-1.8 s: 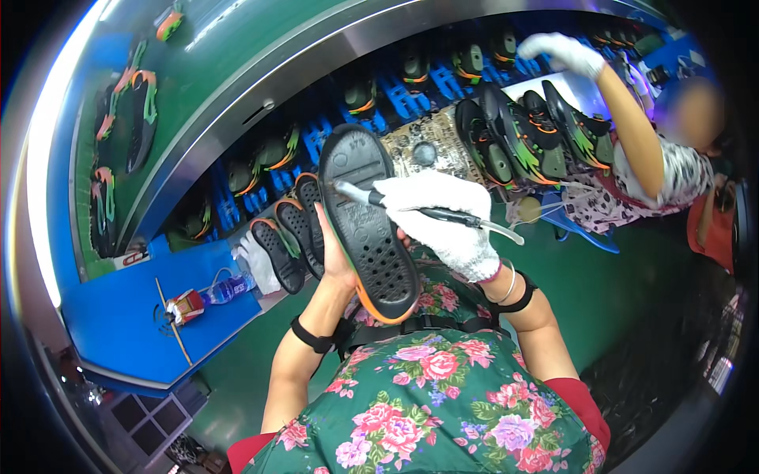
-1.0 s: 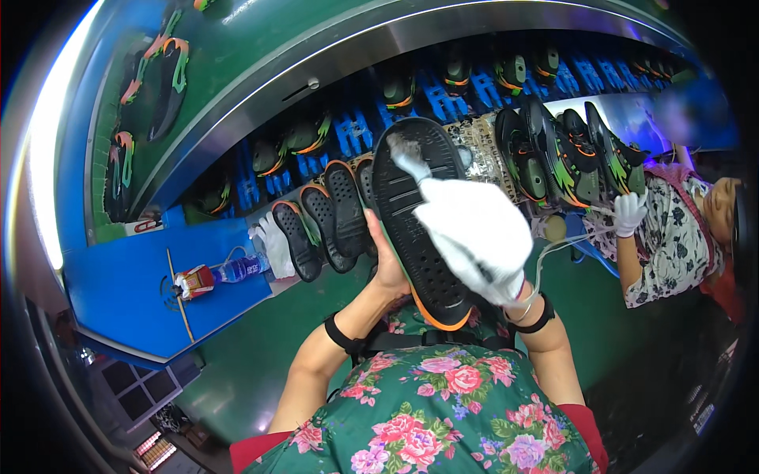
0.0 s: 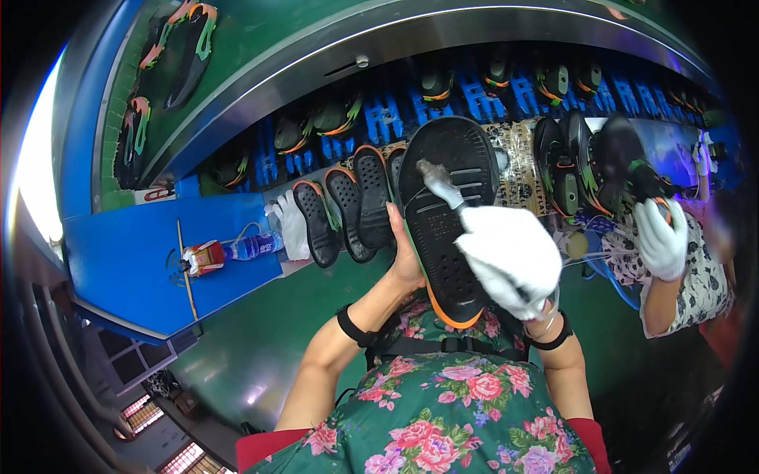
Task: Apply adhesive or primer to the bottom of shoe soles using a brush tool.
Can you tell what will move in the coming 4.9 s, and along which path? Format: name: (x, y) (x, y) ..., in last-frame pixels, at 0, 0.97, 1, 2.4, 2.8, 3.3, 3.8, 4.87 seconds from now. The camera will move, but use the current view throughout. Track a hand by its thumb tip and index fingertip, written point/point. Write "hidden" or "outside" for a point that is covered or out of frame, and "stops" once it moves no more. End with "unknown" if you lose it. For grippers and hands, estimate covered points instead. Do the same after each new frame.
glue brush with feed tube: (460, 207) (441, 227) (435, 236) (451, 261) (446, 272) (453, 268) (443, 275) (450, 280)
black shoe sole with orange heel: (448, 219) (413, 190) (414, 189) (376, 164) (371, 165) (377, 158) (383, 148) (392, 160)
left hand: (382, 206)/(450, 183) (356, 194)/(441, 178) (359, 192)/(449, 181) (289, 185)/(418, 156) (288, 190)/(405, 155) (365, 167)/(411, 157) (291, 180)/(414, 141) (297, 169)/(422, 148)
right hand: (476, 255)/(461, 238) (451, 279)/(432, 262) (444, 279)/(423, 267) (460, 283)/(456, 272) (454, 295)/(451, 284) (462, 289)/(462, 281) (449, 301)/(446, 295) (456, 305)/(451, 296)

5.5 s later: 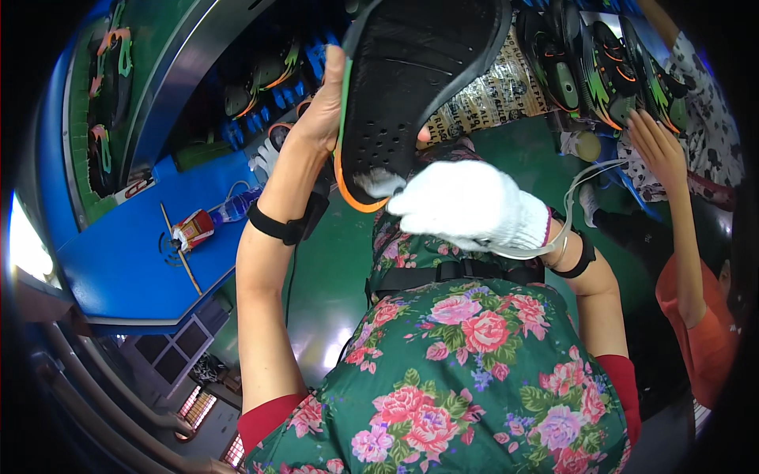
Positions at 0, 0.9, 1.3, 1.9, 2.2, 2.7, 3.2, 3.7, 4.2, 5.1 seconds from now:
glue brush with feed tube: (401, 190) (432, 179) (451, 162) (415, 57) (419, 76) (387, 145) (396, 124) (425, 135) (422, 195) (402, 187)
black shoe sole with orange heel: (403, 89) (388, 147) (389, 131) (408, 117) (403, 119) (368, 73) (338, 48) (323, 60) (338, 64) (406, 78)
left hand: (303, 51)/(420, 63) (375, 162)/(398, 146) (335, 157)/(401, 129) (364, 128)/(436, 104) (359, 129)/(426, 103) (322, 102)/(413, 57) (290, 77)/(387, 16) (269, 91)/(349, 13) (273, 92)/(405, 51) (353, 67)/(387, 64)
right hand: (437, 235)/(413, 212) (424, 198)/(406, 182) (447, 189)/(431, 164) (439, 134)/(402, 98) (441, 152)/(407, 105) (429, 167)/(401, 153) (416, 181)/(389, 156) (444, 179)/(427, 164) (445, 221)/(431, 211) (433, 230)/(407, 226)

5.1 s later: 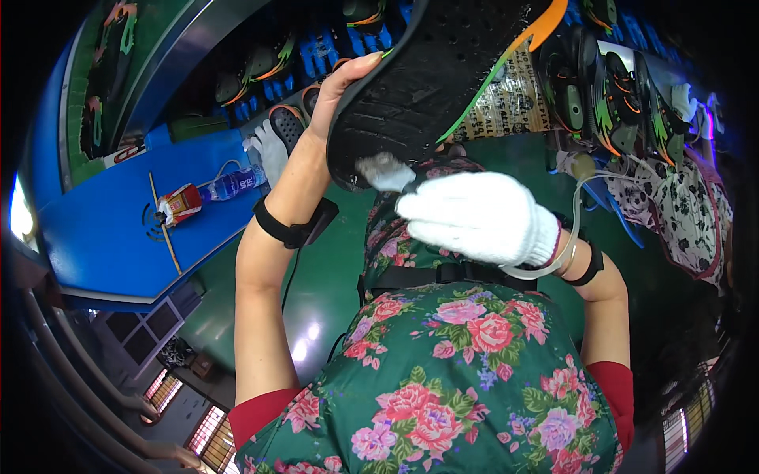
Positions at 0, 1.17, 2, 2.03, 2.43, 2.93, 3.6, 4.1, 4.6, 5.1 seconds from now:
glue brush with feed tube: (409, 184) (449, 109) (522, 142) (525, 141) (542, 117) (501, 111) (530, 101) (480, 103) (483, 114) (460, 136)
black shoe sole with orange heel: (427, 77) (126, 42) (129, 14) (129, 14) (129, 14) (129, 14) hidden hidden hidden hidden
black shoe sole with orange heel: hidden hidden hidden hidden outside (436, 102) (442, 135) (433, 113) (415, 93) (421, 68)
left hand: (372, 60)/(406, 61) (118, 96)/(155, 32) unknown
right hand: (435, 229)/(412, 222) (466, 119)/(459, 95) (525, 148)/(519, 128) (531, 149)/(524, 127) (563, 132)/(555, 103) (507, 134)/(510, 109) (524, 146)/(522, 104) (485, 173)/(466, 140) (503, 166)/(489, 133) (468, 177)/(463, 162)

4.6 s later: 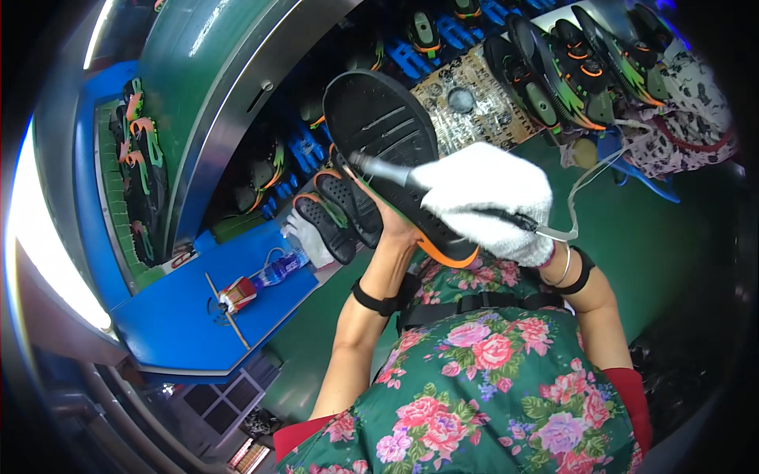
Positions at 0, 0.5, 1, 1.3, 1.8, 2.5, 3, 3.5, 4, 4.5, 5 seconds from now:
glue brush with feed tube: (417, 181) (412, 203) (424, 200) (424, 208) (435, 213) (434, 209) (445, 210) (441, 219) (458, 222) (445, 252) (438, 257)
black shoe sole with orange heel: (394, 164) (380, 148) (363, 143) (347, 144) (334, 148) (341, 135) (337, 128) (348, 121) (366, 120) (407, 143) (427, 151)
left hand: (346, 185)/(411, 154) (332, 171)/(437, 164) (312, 166)/(408, 144) (294, 175)/(391, 137) (280, 181)/(379, 138) (282, 170)/(378, 125) (318, 154)/(383, 124) (278, 157)/(384, 113) (284, 154)/(394, 97) (317, 129)/(432, 120) (358, 121)/(434, 142)
right hand: (450, 216)/(426, 195) (434, 232)/(418, 224) (438, 238)/(426, 223) (444, 239)/(425, 231) (453, 234)/(441, 222) (451, 227)/(440, 221) (456, 226)/(451, 216) (456, 246)/(439, 237) (467, 232)/(461, 223) (470, 277)/(451, 273) (459, 268)/(445, 266)

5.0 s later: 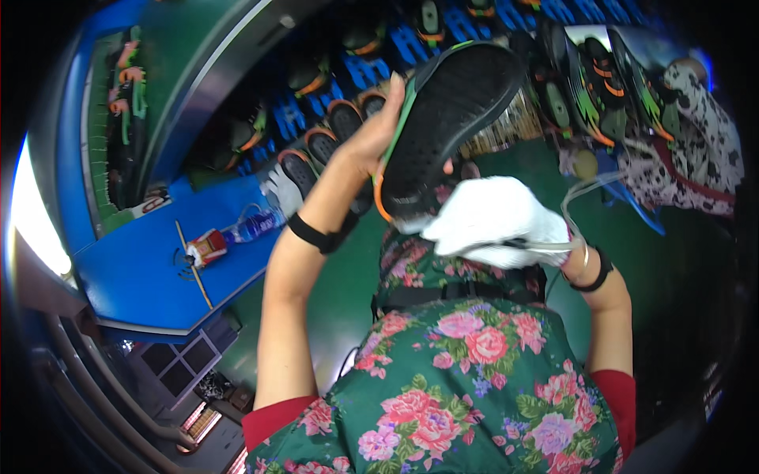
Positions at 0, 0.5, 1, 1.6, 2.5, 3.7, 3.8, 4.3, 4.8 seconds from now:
glue brush with feed tube: (436, 231) (484, 154) (473, 142) (458, 112) (439, 149) (435, 186) (431, 190) (454, 181) (451, 186)
black shoe sole with orange heel: (436, 124) (426, 134) (422, 129) (435, 127) (394, 81) (407, 108) (425, 103) (423, 101) (429, 132)
left hand: (372, 82)/(444, 118) (417, 147)/(440, 137) (374, 136)/(440, 122) (397, 135)/(451, 124) (348, 95)/(434, 57) (347, 82)/(438, 84) (372, 73)/(451, 83) (386, 81)/(448, 87) (391, 122)/(444, 117)
right hand: (456, 245)/(442, 241) (482, 171)/(468, 157) (475, 170)/(466, 148) (469, 166)/(446, 143) (450, 197)/(438, 184) (451, 210)/(438, 201) (453, 229)/(430, 222) (471, 196)/(467, 185) (464, 219)/(447, 210)

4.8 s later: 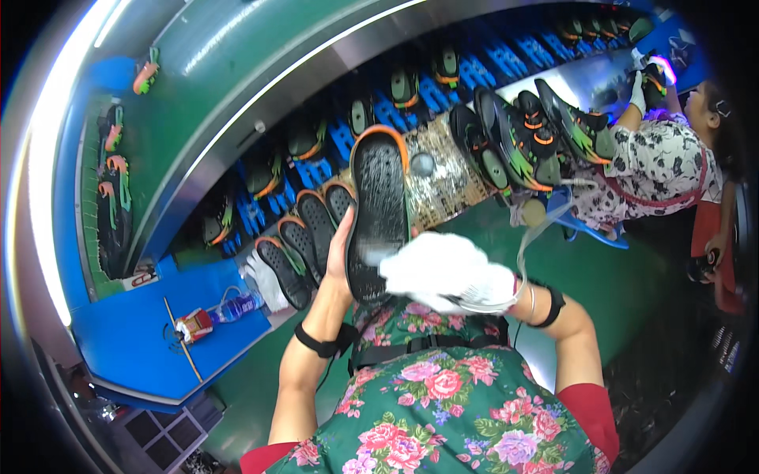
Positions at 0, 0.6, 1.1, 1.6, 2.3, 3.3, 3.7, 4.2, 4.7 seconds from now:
glue brush with feed tube: (397, 261) (470, 213) (463, 228) (459, 233) (435, 241) (393, 227) (381, 211) (365, 214) (349, 235)
black shoe sole with orange heel: (378, 213) outside outside outside outside outside hidden hidden hidden
black shoe sole with orange heel: hidden hidden hidden hidden hidden (376, 265) (369, 228) (375, 239) (360, 215)
left hand: (347, 206)/(392, 197) (267, 45)/(345, 25) (254, 5)/(285, 4) (204, 25)/(207, 28) (123, 80)/(118, 82) (317, 253)/(396, 232) (302, 230)/(349, 189) (315, 242)/(372, 204) (313, 234)/(380, 208)
right hand: (413, 286)/(395, 281) (472, 220)/(467, 204) (465, 229)/(462, 216) (462, 235)/(459, 224) (439, 240)/(434, 226) (401, 247)/(388, 233) (398, 238)/(383, 217) (392, 266)/(372, 248) (378, 284)/(353, 268)

